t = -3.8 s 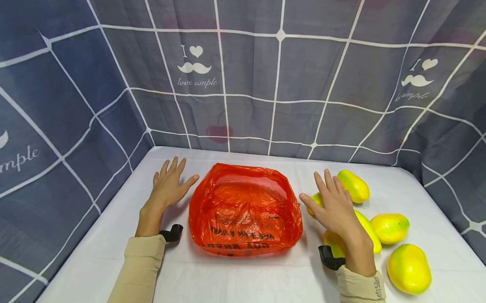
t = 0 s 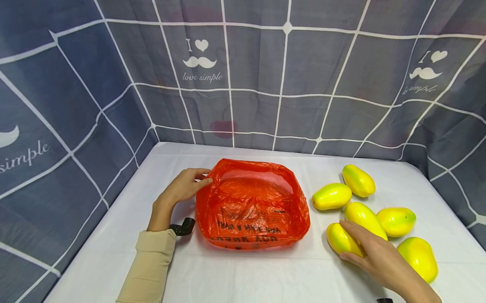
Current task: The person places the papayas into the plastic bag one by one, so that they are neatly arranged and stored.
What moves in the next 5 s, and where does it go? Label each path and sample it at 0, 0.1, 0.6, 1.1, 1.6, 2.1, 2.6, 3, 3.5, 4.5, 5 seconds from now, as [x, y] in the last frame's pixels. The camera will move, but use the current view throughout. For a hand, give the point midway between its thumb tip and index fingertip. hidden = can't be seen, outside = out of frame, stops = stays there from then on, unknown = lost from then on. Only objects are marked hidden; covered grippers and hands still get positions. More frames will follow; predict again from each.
yellow-green papaya: [345, 242] [344, 242] [344, 242] [343, 241] [336, 223] [316, 206] [287, 195] [255, 189] [233, 179] [232, 182] [231, 184]
right hand: [340, 241] [339, 241] [339, 243] [338, 240] [334, 222] [315, 208] [286, 201] [254, 194] [229, 182] stops

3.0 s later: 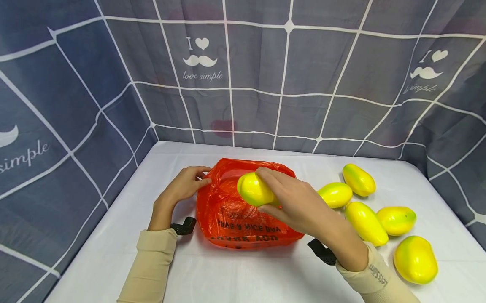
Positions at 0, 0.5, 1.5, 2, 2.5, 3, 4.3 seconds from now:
yellow-green papaya: [257, 189] [234, 179] [233, 181] [232, 184] [232, 183] [232, 182] [238, 182]
right hand: [256, 194] [229, 182] [229, 183] [228, 184] [228, 184] [229, 183] [265, 180]

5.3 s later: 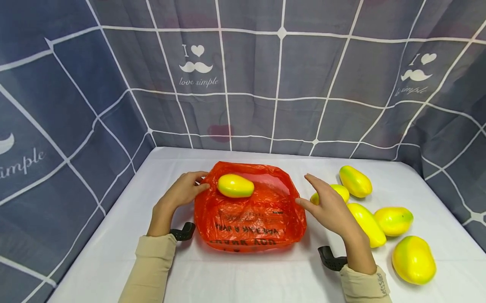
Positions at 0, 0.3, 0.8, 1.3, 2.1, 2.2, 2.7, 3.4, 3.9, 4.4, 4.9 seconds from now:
yellow-green papaya: [333, 194] [333, 194] [333, 194] [326, 198] [325, 197] [324, 197] [323, 197] [323, 197] [321, 197] [321, 196] [321, 190]
right hand: [300, 189] [305, 191] [319, 189] [323, 194] [322, 197] [322, 197] [321, 198] [324, 197] [322, 198] [321, 196] [321, 192]

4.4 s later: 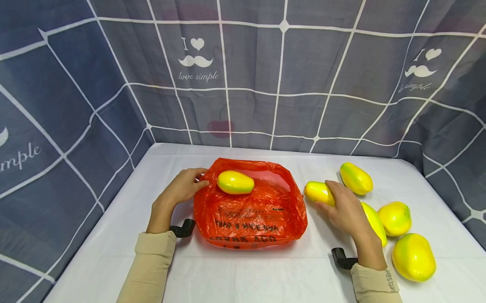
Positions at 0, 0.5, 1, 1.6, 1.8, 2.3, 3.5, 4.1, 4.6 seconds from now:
yellow-green papaya: [322, 194] [322, 189] [317, 182] [309, 183] [304, 183] [283, 185] [231, 179] [225, 191] [225, 196]
right hand: [322, 194] [322, 189] [316, 182] [308, 184] [305, 185] [282, 185] [230, 183] [223, 193] [223, 198]

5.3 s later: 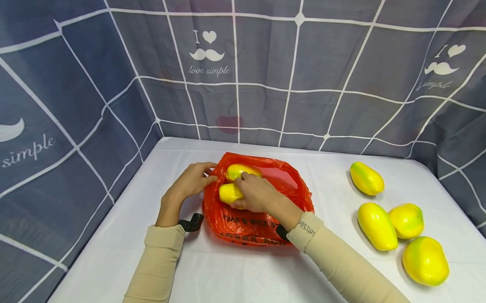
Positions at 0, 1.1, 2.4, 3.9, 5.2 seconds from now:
right hand: [232, 199] [232, 198] [252, 185] [349, 211] [373, 221]

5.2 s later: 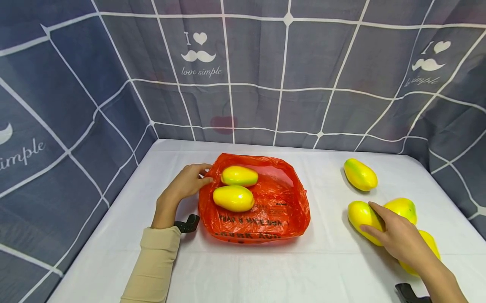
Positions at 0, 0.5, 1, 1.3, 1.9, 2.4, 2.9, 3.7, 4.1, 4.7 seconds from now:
yellow-green papaya: [367, 222] [364, 222] [363, 223] [363, 223] [363, 224] [363, 223] [362, 223] [362, 219] [359, 216] [348, 210]
right hand: [366, 217] [361, 221] [360, 222] [360, 222] [360, 222] [359, 222] [359, 223] [361, 218] [359, 212] [346, 209]

